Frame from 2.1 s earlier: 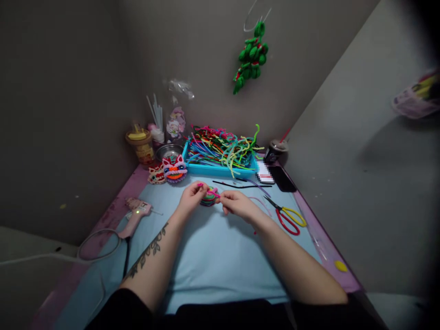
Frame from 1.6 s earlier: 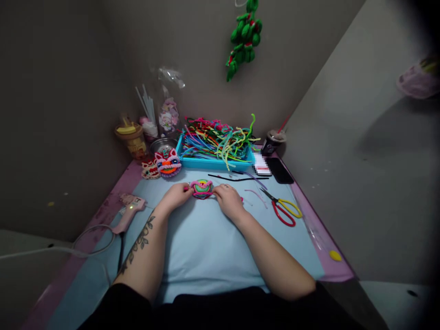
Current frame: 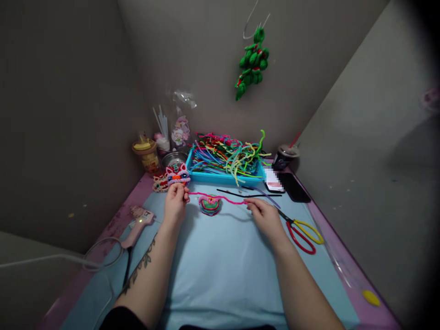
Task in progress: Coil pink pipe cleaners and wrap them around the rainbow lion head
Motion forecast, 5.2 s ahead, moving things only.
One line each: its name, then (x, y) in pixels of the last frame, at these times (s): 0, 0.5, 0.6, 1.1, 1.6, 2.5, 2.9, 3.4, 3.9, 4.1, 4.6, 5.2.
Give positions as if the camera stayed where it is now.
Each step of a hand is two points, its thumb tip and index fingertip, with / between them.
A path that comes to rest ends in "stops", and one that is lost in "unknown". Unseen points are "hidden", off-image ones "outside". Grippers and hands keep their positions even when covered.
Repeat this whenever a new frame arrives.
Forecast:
pink pipe cleaner: (219, 197) (214, 189) (217, 192) (223, 201) (224, 192) (207, 225) (195, 259) (187, 257) (195, 261) (197, 262) stops
translucent glue stick: (239, 218) (239, 218) (239, 218) (239, 218) (239, 218) (239, 218) (239, 218) (239, 218) (237, 195) (230, 206) (227, 209) (221, 205)
left hand: (184, 182)/(182, 187) (187, 183)/(184, 187) (188, 183)/(185, 187) (193, 188)/(190, 188) (190, 185)/(186, 187) (195, 194)/(194, 183) (233, 218)/(232, 207) (222, 209)/(222, 199) (222, 206)/(223, 200) (224, 211)/(225, 203) (228, 214)/(228, 212) (229, 213)/(227, 210)
right hand: (250, 203)/(245, 201) (260, 195)/(259, 199) (258, 196)/(257, 198) (254, 195)/(253, 188) (265, 194)/(265, 196) (253, 197)/(255, 199) (236, 206)/(236, 205) (248, 210)/(246, 207) (246, 205)/(242, 204) (236, 209)/(233, 210) (230, 211)/(230, 207) (232, 210)/(228, 208)

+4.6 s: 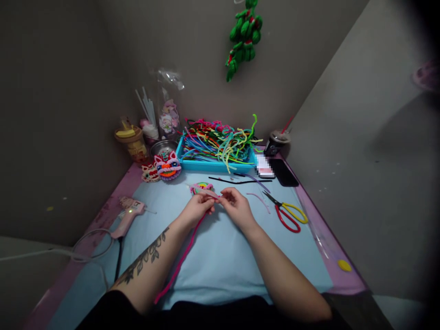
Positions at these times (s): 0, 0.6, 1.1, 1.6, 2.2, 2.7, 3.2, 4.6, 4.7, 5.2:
pink pipe cleaner: (188, 249) (189, 248) (203, 251) (179, 217) (176, 219) (195, 184) (183, 192) (183, 211) stops
translucent glue stick: (217, 196) (210, 193) (213, 191) (216, 191) (215, 197) (213, 204) (212, 201) (209, 190) stops
left hand: (219, 201)/(218, 200) (219, 200)/(217, 198) (219, 203)/(220, 195) (219, 200)/(218, 196) (216, 200)/(218, 200) (215, 202)/(209, 205) (214, 194)/(213, 196) (215, 196)/(216, 199) (215, 195)/(215, 200) (213, 194)/(212, 202)
right hand: (221, 199)/(220, 194) (223, 197)/(218, 196) (226, 194)/(222, 194) (224, 195)/(220, 195) (221, 199)/(216, 198) (220, 205)/(212, 208) (223, 197)/(222, 198) (224, 196)/(218, 194) (222, 197)/(217, 196) (219, 199)/(217, 201)

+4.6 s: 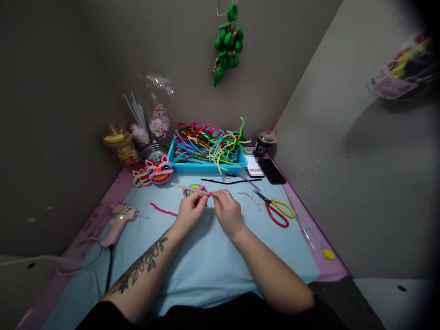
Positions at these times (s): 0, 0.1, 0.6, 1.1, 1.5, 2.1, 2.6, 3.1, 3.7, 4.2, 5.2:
pink pipe cleaner: (176, 214) (177, 215) (174, 217) (176, 214) (175, 215) (172, 221) (209, 197) (211, 202) (211, 194) (211, 195) (210, 198)
right hand: (216, 197)/(210, 195) (214, 198)/(209, 197) (211, 200)/(210, 202) (213, 199)/(210, 198) (215, 197)/(212, 196) (215, 197)/(213, 197) (210, 200)/(208, 198) (213, 202)/(213, 206) (215, 195)/(215, 198) (216, 197)/(212, 197) (211, 201)/(212, 203)

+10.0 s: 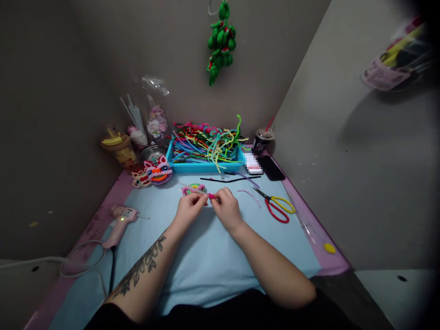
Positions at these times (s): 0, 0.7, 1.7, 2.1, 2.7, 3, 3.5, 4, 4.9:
pink pipe cleaner: (212, 196) (207, 200) (212, 195) (213, 196) (214, 195) (208, 196) (211, 208) (211, 197) (213, 195)
translucent glue stick: (208, 195) (205, 198) (211, 194) (210, 195) (211, 195) (206, 195) (209, 207) (211, 197) (210, 194)
right hand: (214, 197)/(214, 201) (208, 199)/(206, 203) (211, 200)/(216, 199) (210, 199)/(215, 197) (212, 196)/(216, 198) (206, 202)/(210, 195) (211, 205)/(207, 215) (213, 198)/(212, 204) (214, 197)/(216, 198)

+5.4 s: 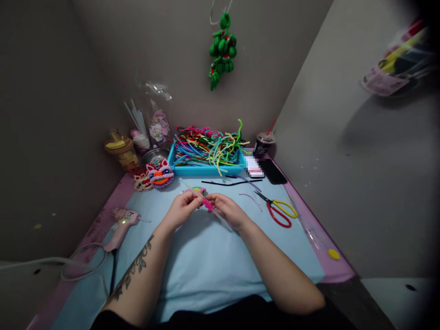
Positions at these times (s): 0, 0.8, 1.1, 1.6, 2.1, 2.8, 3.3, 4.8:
pink pipe cleaner: (208, 204) (214, 199) (212, 199) (215, 199) (214, 201) (210, 207) (212, 200) (209, 202)
translucent glue stick: (208, 204) (215, 199) (215, 198) (214, 198) (212, 200) (210, 207) (214, 198) (207, 201)
right hand: (212, 201)/(207, 200) (214, 203)/(212, 204) (211, 204)/(213, 202) (212, 202)/(217, 202) (212, 201)/(217, 204) (212, 207)/(209, 213) (212, 203)/(212, 204) (208, 208)/(211, 201)

